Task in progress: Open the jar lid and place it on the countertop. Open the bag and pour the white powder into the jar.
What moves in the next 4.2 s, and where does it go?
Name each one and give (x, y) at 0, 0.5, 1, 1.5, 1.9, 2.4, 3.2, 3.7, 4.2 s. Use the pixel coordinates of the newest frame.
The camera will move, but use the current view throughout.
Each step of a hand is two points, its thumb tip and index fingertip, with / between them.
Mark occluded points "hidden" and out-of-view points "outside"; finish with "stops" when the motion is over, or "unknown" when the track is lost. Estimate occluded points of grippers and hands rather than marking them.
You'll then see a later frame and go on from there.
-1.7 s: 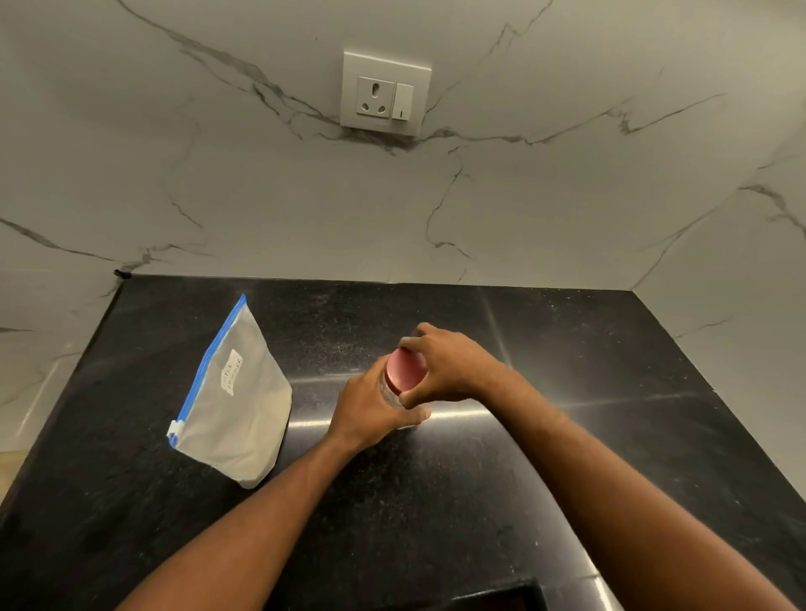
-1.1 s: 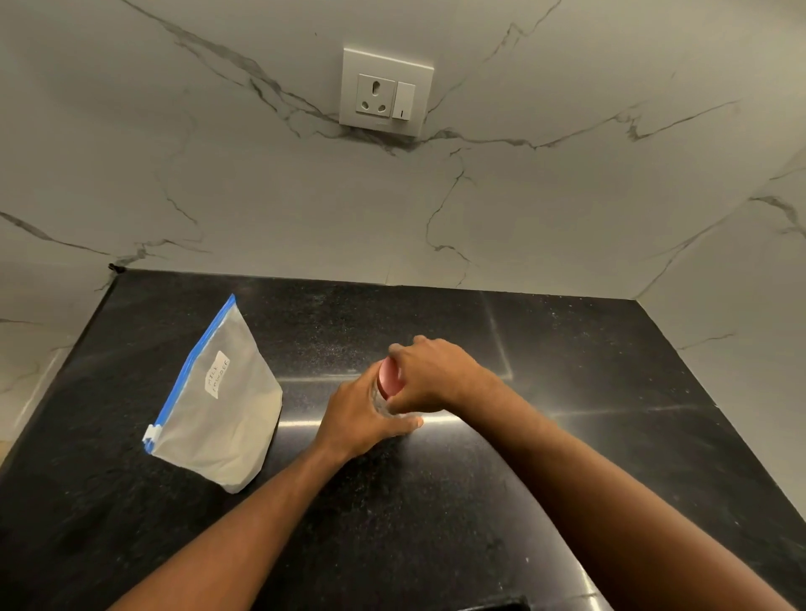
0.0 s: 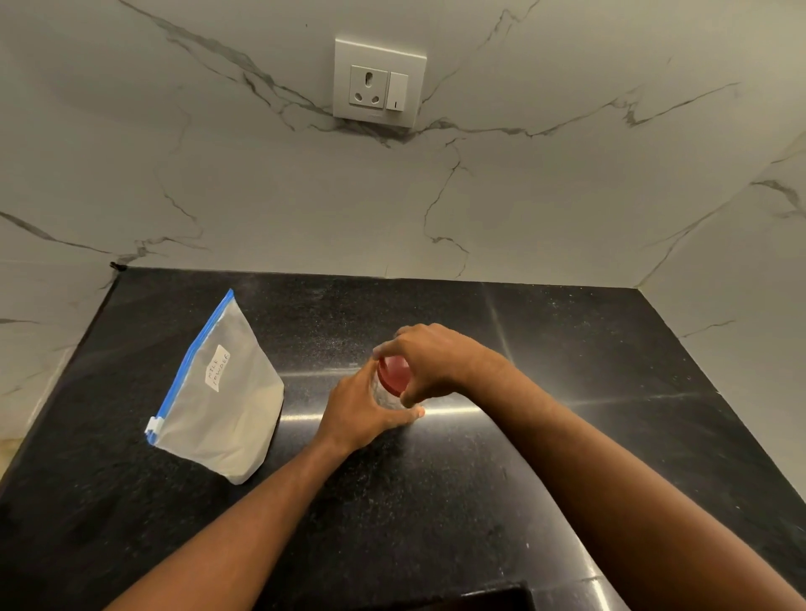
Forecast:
red jar lid: (395, 374) (478, 369) (459, 418) stops
translucent plastic bag with blue zipper: (220, 394) (220, 394) (220, 394) (220, 394) (223, 422) (237, 421) (237, 409) stops
left hand: (428, 413)/(396, 362) (429, 414)/(398, 357) (424, 424)/(361, 352) (311, 399)/(300, 389) (174, 451)/(148, 438) (188, 451)/(173, 435) (180, 444)/(169, 431) (209, 359)/(222, 356) (229, 372)/(239, 363)
right hand: (399, 400)/(373, 351) (458, 388)/(490, 373) (441, 444)/(460, 439) (312, 366)/(309, 342) (181, 400)/(138, 397) (189, 408)/(173, 403) (279, 317)/(265, 306) (222, 338)/(219, 355) (241, 353)/(228, 363)

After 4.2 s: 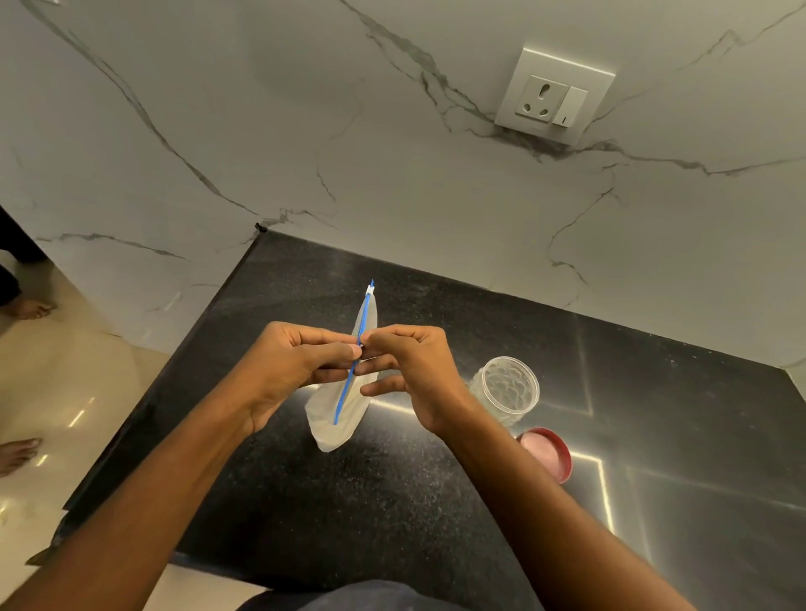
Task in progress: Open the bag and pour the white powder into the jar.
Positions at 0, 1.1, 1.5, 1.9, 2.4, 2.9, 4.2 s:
translucent plastic bag with blue zipper: (345, 382) (353, 375) (362, 374) (367, 372) (519, 247) (624, 353) (625, 368)
left hand: (353, 350)/(361, 344) (336, 331)/(342, 331) (390, 310)/(360, 340) (420, 291)/(408, 315) (605, 147)/(576, 172) (685, 272)/(674, 293) (538, 329)/(541, 323)
right hand: (366, 336)/(354, 342) (398, 332)/(400, 344) (387, 340)/(392, 348) (401, 335)/(398, 339) (583, 303)/(555, 315) (734, 403)/(709, 398) (773, 349)/(768, 350)

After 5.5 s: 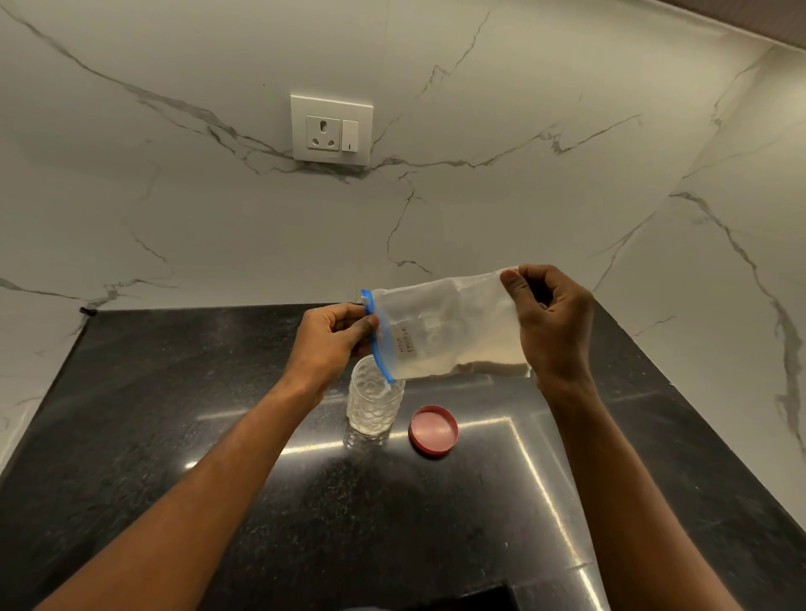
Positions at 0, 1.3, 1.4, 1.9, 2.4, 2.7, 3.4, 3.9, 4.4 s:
translucent plastic bag with blue zipper: (450, 326) (447, 332) (450, 335) (442, 343) (436, 337) stops
left hand: (372, 321)/(377, 312) (412, 316)/(358, 251) (460, 305)/(434, 241) (473, 304)/(473, 312) (360, 321)/(334, 306) (372, 359)/(373, 353) stops
right hand: (512, 272)/(512, 271) (509, 280)/(509, 280) (505, 280)/(505, 280) (472, 361)/(481, 327) (491, 342)/(487, 335) (490, 340)/(488, 333) (496, 341)/(493, 336) stops

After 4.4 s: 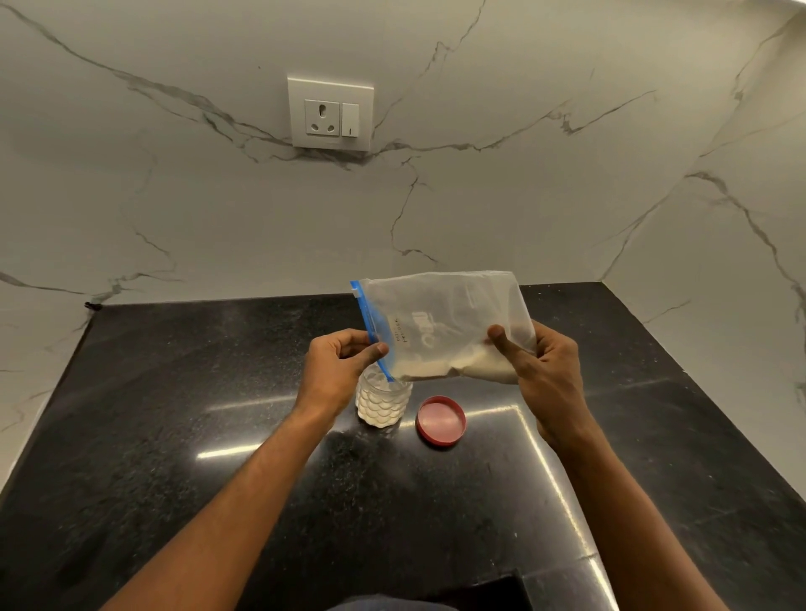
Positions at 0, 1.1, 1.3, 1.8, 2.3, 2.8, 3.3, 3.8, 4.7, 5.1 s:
translucent plastic bag with blue zipper: (445, 325) (452, 321) (452, 321) (445, 321) (443, 321) (448, 317) (446, 317) (449, 310) stops
right hand: (503, 326)/(502, 320) (508, 323)/(506, 320) (509, 321)/(507, 320) (498, 321)/(495, 322) (499, 318)/(491, 326) (504, 312)/(496, 322) (505, 309)/(500, 316) (503, 304)/(498, 313) (507, 306)/(500, 312) (508, 301)/(498, 315)

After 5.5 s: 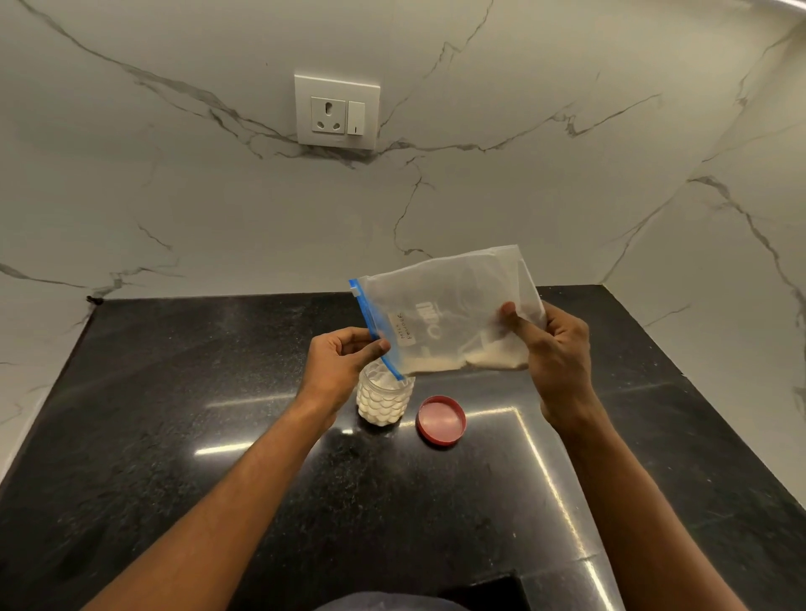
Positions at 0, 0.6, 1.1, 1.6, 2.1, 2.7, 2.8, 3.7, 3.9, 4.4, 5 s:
translucent plastic bag with blue zipper: (448, 312) (442, 314) (445, 312) (441, 315) (434, 311) (425, 316) (423, 316) (419, 319) (421, 315) (405, 315) (401, 319)
left hand: (384, 344)/(384, 335) (379, 347)/(379, 337) (382, 347)/(381, 336) (377, 347)/(378, 337) (374, 346)/(374, 336) (368, 352)/(369, 344) (370, 353)/(369, 344) (367, 356)/(367, 354) (367, 354)/(368, 350) (365, 359)/(365, 351) (368, 363)/(366, 355)
right hand: (507, 303)/(501, 313) (500, 305)/(493, 316) (504, 304)/(499, 315) (500, 304)/(500, 312) (489, 307)/(484, 307) (474, 308)/(472, 303) (473, 308)/(467, 303) (475, 332)/(484, 322) (484, 318)/(487, 327) (468, 318)/(465, 315) (457, 321)/(461, 319)

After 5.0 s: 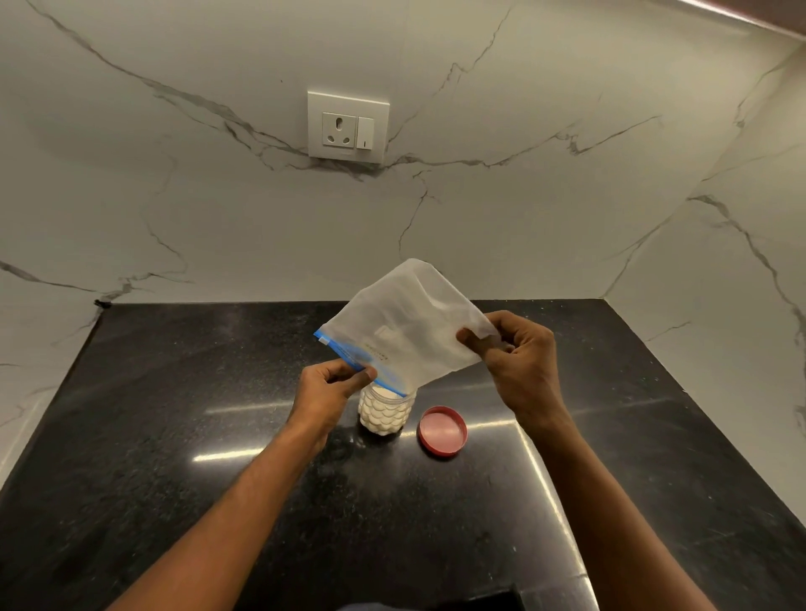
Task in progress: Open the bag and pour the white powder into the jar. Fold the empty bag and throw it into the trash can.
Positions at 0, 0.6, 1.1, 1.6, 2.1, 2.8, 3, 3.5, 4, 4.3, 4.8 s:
translucent plastic bag with blue zipper: (405, 329) (415, 329) (431, 336) (429, 339) (400, 335) (423, 335) (446, 322) (419, 372) (409, 409) (417, 408) (441, 393)
left hand: (371, 372)/(369, 363) (370, 374)/(369, 365) (383, 369)/(384, 358) (379, 368)/(380, 351) (371, 377)/(367, 365) (372, 370)/(371, 357) (368, 336)/(373, 333) (389, 275)/(392, 288) (433, 334)/(430, 304) (433, 329)/(437, 325) (382, 337)/(389, 336)
right hand: (461, 332)/(465, 330) (476, 335)/(471, 341) (492, 314)/(475, 303) (466, 310)/(476, 293) (452, 345)/(448, 346) (489, 333)/(480, 322) (507, 332)/(509, 326) (480, 356)/(510, 317) (449, 329)/(442, 324) (454, 328)/(446, 328) (495, 313)/(491, 312)

